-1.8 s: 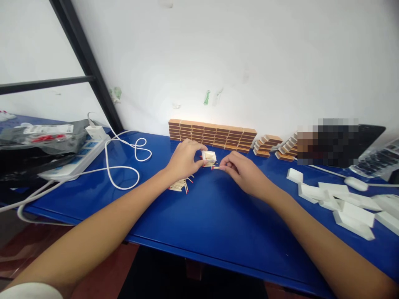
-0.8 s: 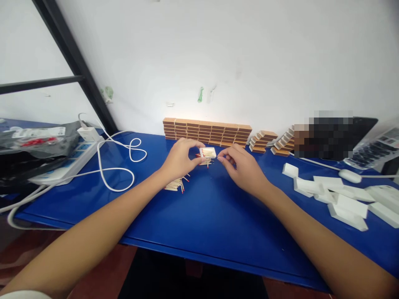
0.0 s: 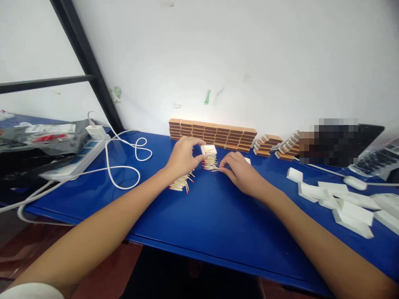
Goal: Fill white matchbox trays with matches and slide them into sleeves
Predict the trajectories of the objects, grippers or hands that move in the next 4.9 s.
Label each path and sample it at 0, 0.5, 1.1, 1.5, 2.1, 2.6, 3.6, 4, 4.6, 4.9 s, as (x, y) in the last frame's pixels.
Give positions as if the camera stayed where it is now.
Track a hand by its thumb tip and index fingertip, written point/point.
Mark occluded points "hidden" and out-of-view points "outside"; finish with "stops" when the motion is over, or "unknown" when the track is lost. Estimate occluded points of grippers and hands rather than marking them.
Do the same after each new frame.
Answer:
white matchbox tray with matches: (209, 150) (208, 151) (219, 160) (213, 155) (210, 153) (211, 153) (211, 154) (213, 160) (213, 160) (219, 164)
small bunch of red-tipped matches: (213, 169) (214, 171) (220, 158) hidden hidden hidden hidden hidden hidden hidden
small bunch of red-tipped matches: hidden hidden hidden hidden (216, 167) (213, 179) (214, 181) (214, 179) (216, 177) (219, 164)
left hand: (206, 156)/(206, 146) (204, 157)/(205, 147) (216, 167)/(218, 156) (210, 161)/(212, 151) (207, 158)/(208, 148) (207, 158)/(208, 149) (207, 159)/(209, 150) (209, 165)/(212, 155) (210, 166)/(213, 155) (216, 170)/(219, 159)
right hand: (220, 167)/(221, 170) (217, 170)/(218, 172) (226, 159)/(225, 162) (227, 159)/(225, 161) (223, 166)/(225, 170) (217, 177)/(216, 174) (219, 177)/(221, 181) (221, 176)/(223, 180) (221, 174)/(223, 177) (226, 164)/(226, 166)

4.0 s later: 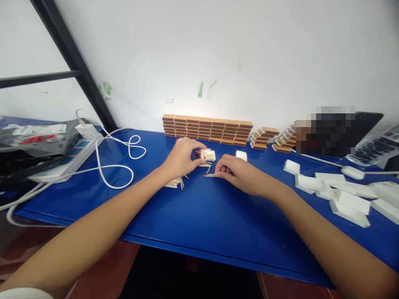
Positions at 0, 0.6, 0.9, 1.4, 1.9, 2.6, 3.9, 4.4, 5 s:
white matchbox tray with matches: (208, 155) (208, 155) (214, 159) (205, 147) (205, 147) (206, 149) (204, 146) (206, 148) (205, 151)
small bunch of red-tipped matches: (209, 175) (211, 173) (214, 159) hidden hidden hidden hidden hidden hidden
left hand: (204, 161)/(207, 151) (205, 162)/(208, 151) (211, 166)/(214, 154) (201, 154)/(203, 144) (201, 154)/(202, 144) (202, 155)/(203, 144) (200, 153)/(202, 142) (202, 154)/(203, 144) (201, 157)/(203, 147)
right hand: (216, 172)/(218, 175) (216, 170)/(219, 173) (221, 159)/(221, 161) (212, 169)/(208, 167) (215, 169)/(216, 172) (216, 172)/(217, 172) (213, 167)/(214, 164) (212, 169)/(214, 172) (214, 172)/(216, 174)

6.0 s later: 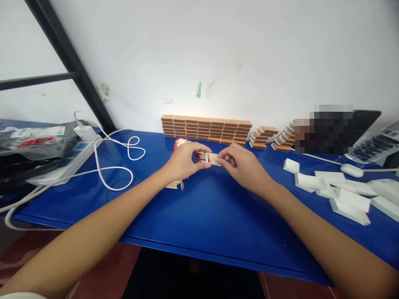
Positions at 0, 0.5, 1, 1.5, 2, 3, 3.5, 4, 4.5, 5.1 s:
white matchbox tray with matches: (213, 159) (203, 145) (204, 147) (202, 150) (212, 157) (201, 145) (202, 149) (211, 159) (211, 157) (202, 146)
small bunch of red-tipped matches: hidden hidden (203, 163) (207, 161) (212, 153) hidden hidden hidden hidden hidden
small bunch of red-tipped matches: hidden hidden hidden hidden hidden (203, 162) (210, 157) (212, 156) (213, 155) hidden
left hand: (210, 166)/(213, 153) (200, 152)/(199, 141) (200, 152)/(201, 141) (199, 155)/(199, 144) (208, 163)/(211, 152) (199, 150)/(199, 140) (198, 155)/(199, 145) (209, 164)/(211, 153) (208, 164)/(210, 153) (199, 151)/(198, 141)
right hand: (220, 159)/(219, 160) (208, 164)/(209, 165) (207, 164)/(208, 165) (213, 160)/(214, 162) (218, 154)/(217, 157) (209, 162)/(209, 164) (216, 157)/(217, 159) (215, 155)/(217, 157) (219, 155)/(220, 158) (209, 162)/(204, 161)

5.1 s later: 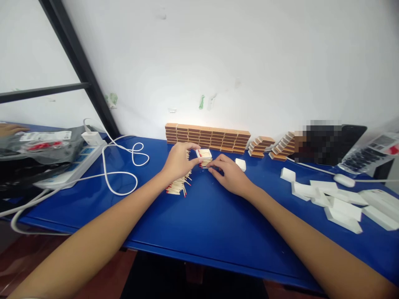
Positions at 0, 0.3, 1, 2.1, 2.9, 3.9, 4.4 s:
white matchbox tray with matches: (204, 154) (204, 154) (209, 161) (204, 154) (203, 154) (209, 162) (209, 163)
small bunch of red-tipped matches: hidden (206, 169) (211, 160) hidden hidden hidden hidden
small bunch of red-tipped matches: hidden hidden hidden (206, 169) (208, 169) (212, 162) (210, 160)
left hand: (201, 159)/(201, 149) (200, 159)/(202, 149) (205, 167)/(207, 157) (202, 158)/(200, 150) (201, 160)/(200, 150) (206, 167)/(208, 157) (207, 168)/(209, 157)
right hand: (210, 169)/(206, 168) (210, 169)/(206, 168) (218, 160)/(218, 162) (212, 169)/(211, 169) (213, 169)/(213, 171) (219, 161)/(219, 163) (217, 163)/(214, 165)

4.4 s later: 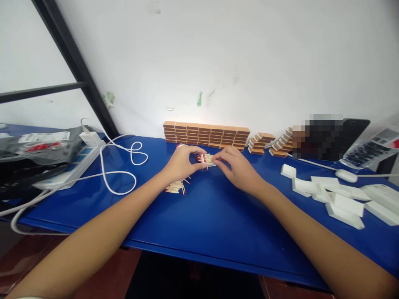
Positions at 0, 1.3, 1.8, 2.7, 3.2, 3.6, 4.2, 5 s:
white matchbox tray with matches: (208, 160) (209, 160) (201, 151) (209, 161) (214, 166) (213, 163) (205, 155) (204, 153)
small bunch of red-tipped matches: hidden hidden (207, 167) (213, 160) (214, 163) hidden hidden hidden
left hand: (206, 166)/(208, 155) (208, 168)/(210, 157) (200, 157)/(199, 148) (206, 167)/(208, 156) (210, 172)/(212, 159) (210, 169)/(211, 158) (203, 161)/(203, 152) (202, 159)/(202, 149)
right hand: (216, 161)/(213, 163) (214, 162)/(214, 163) (211, 168)/(211, 169) (220, 159)/(220, 162) (219, 161)/(219, 163) (218, 159)/(218, 160) (214, 168)/(216, 171) (207, 173)/(209, 175)

